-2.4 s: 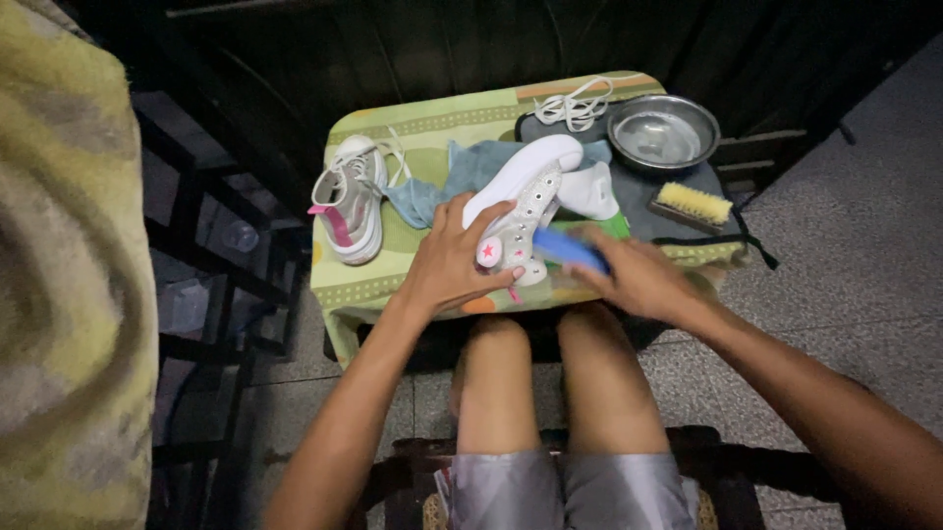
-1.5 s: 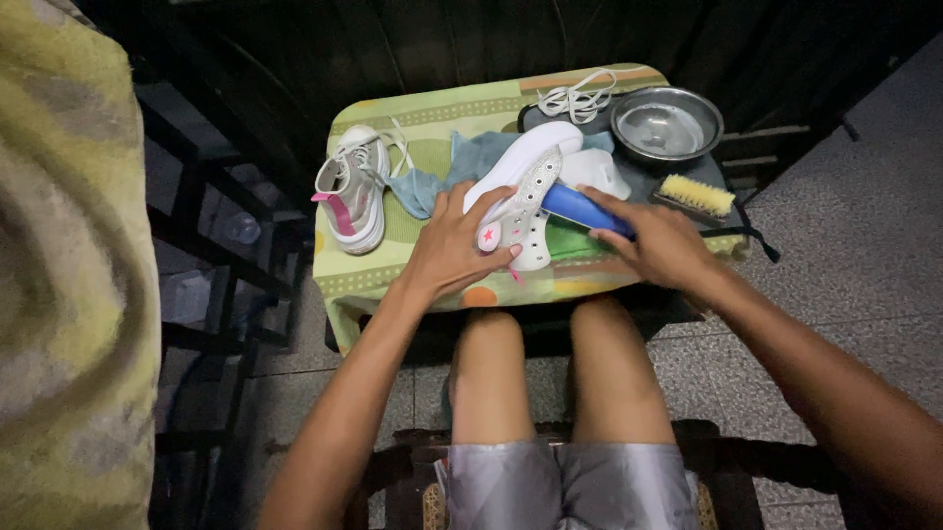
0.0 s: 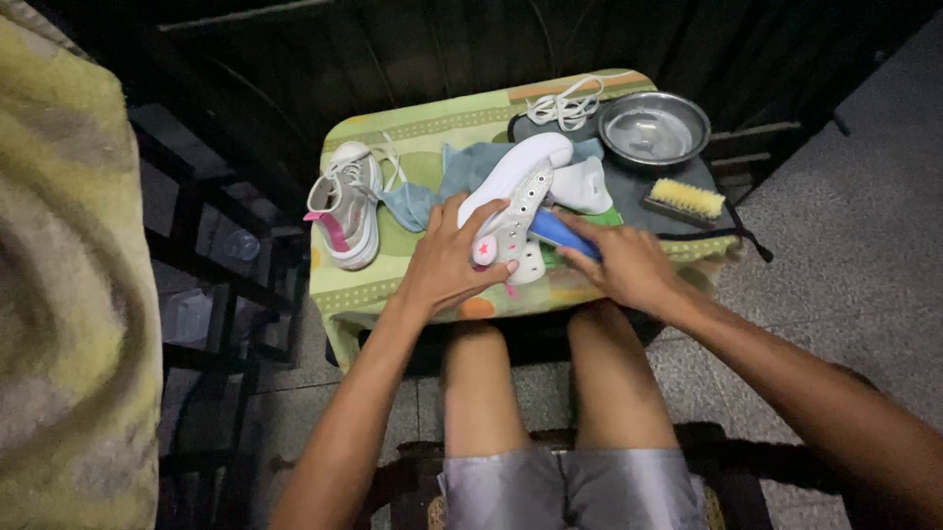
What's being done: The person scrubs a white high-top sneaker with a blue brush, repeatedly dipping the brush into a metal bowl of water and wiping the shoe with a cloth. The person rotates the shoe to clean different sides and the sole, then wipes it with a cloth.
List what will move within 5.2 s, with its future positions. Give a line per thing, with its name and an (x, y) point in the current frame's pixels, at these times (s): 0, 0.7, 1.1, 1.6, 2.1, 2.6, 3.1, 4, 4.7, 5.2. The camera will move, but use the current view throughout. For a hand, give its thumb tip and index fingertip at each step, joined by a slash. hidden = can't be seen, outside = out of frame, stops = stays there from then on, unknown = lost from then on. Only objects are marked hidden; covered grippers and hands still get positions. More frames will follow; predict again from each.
blue scrub brush: (564, 234) (561, 246) (566, 236) (558, 237) (536, 260) (558, 213) (537, 258) (559, 201) (552, 229) (557, 238)
left hand: (512, 271)/(503, 200) (513, 265)/(504, 198) (512, 263)/(503, 199) (515, 262)/(503, 203) (508, 261)/(501, 202) (506, 255)/(501, 202) (509, 258)/(501, 201) (506, 251)/(502, 198) (506, 258)/(500, 199) (506, 262)/(502, 201)
right hand: (565, 250)/(562, 217) (562, 253)/(556, 221) (570, 249)/(571, 225) (561, 257)/(556, 221) (526, 270)/(519, 241) (555, 229)/(551, 200) (524, 268)/(517, 236) (560, 219)/(561, 190) (557, 242)/(546, 216) (552, 245)/(540, 226)

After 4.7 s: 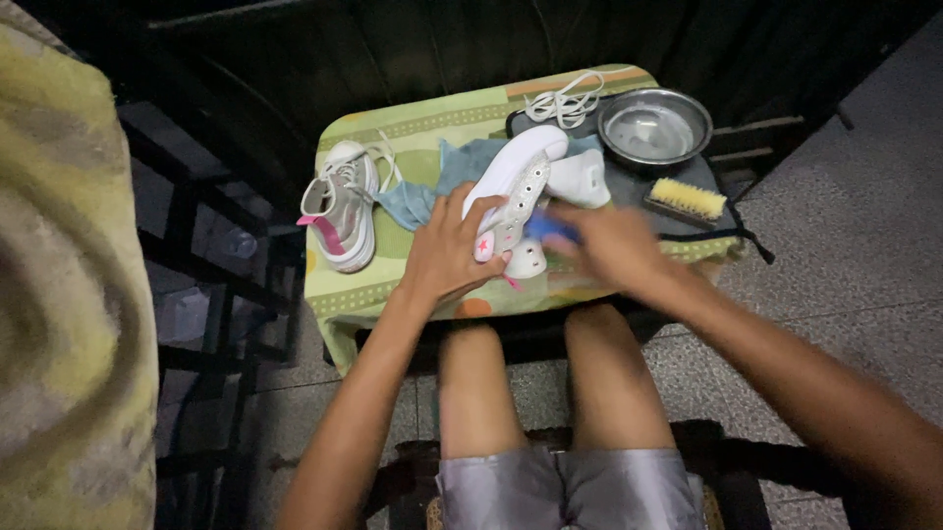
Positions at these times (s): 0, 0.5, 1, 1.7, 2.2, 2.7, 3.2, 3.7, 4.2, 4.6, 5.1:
blue scrub brush: (553, 230) (557, 239) (563, 237) (571, 249) (569, 240) (567, 213) (566, 216) (563, 255) (568, 256) (580, 212) (554, 258)
right hand: (557, 243)/(546, 216) (552, 247)/(541, 226) (555, 249)/(537, 223) (583, 261)/(559, 235) (562, 256)/(546, 228) (560, 229)/(549, 194) (567, 234)/(547, 194) (581, 261)/(542, 240) (593, 268)/(554, 248) (602, 224)/(570, 203) (561, 273)/(533, 245)

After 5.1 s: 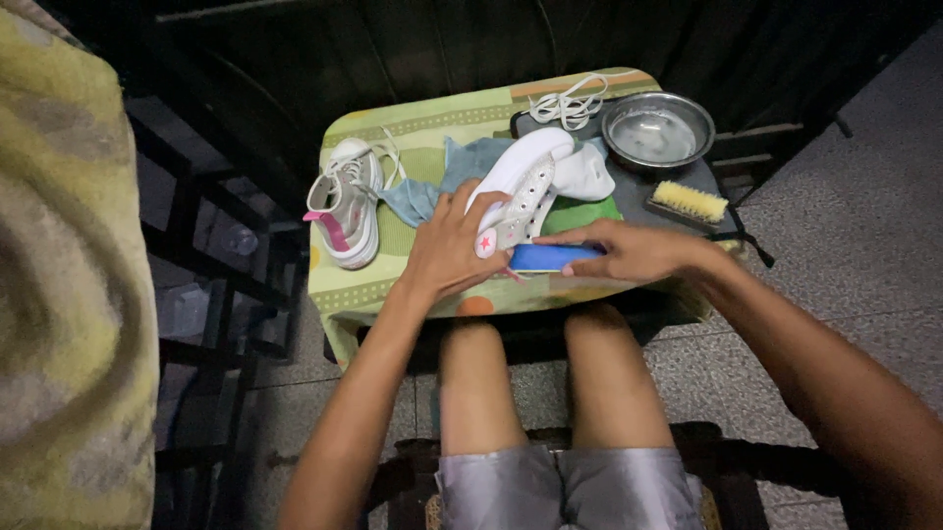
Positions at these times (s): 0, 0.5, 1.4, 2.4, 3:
blue scrub brush: (556, 258) (537, 256) (560, 232) (557, 247) (562, 260)
right hand: (562, 272)/(535, 245) (538, 270)/(524, 245) (549, 241)/(532, 210) (550, 256)/(544, 238) (574, 276)/(577, 276)

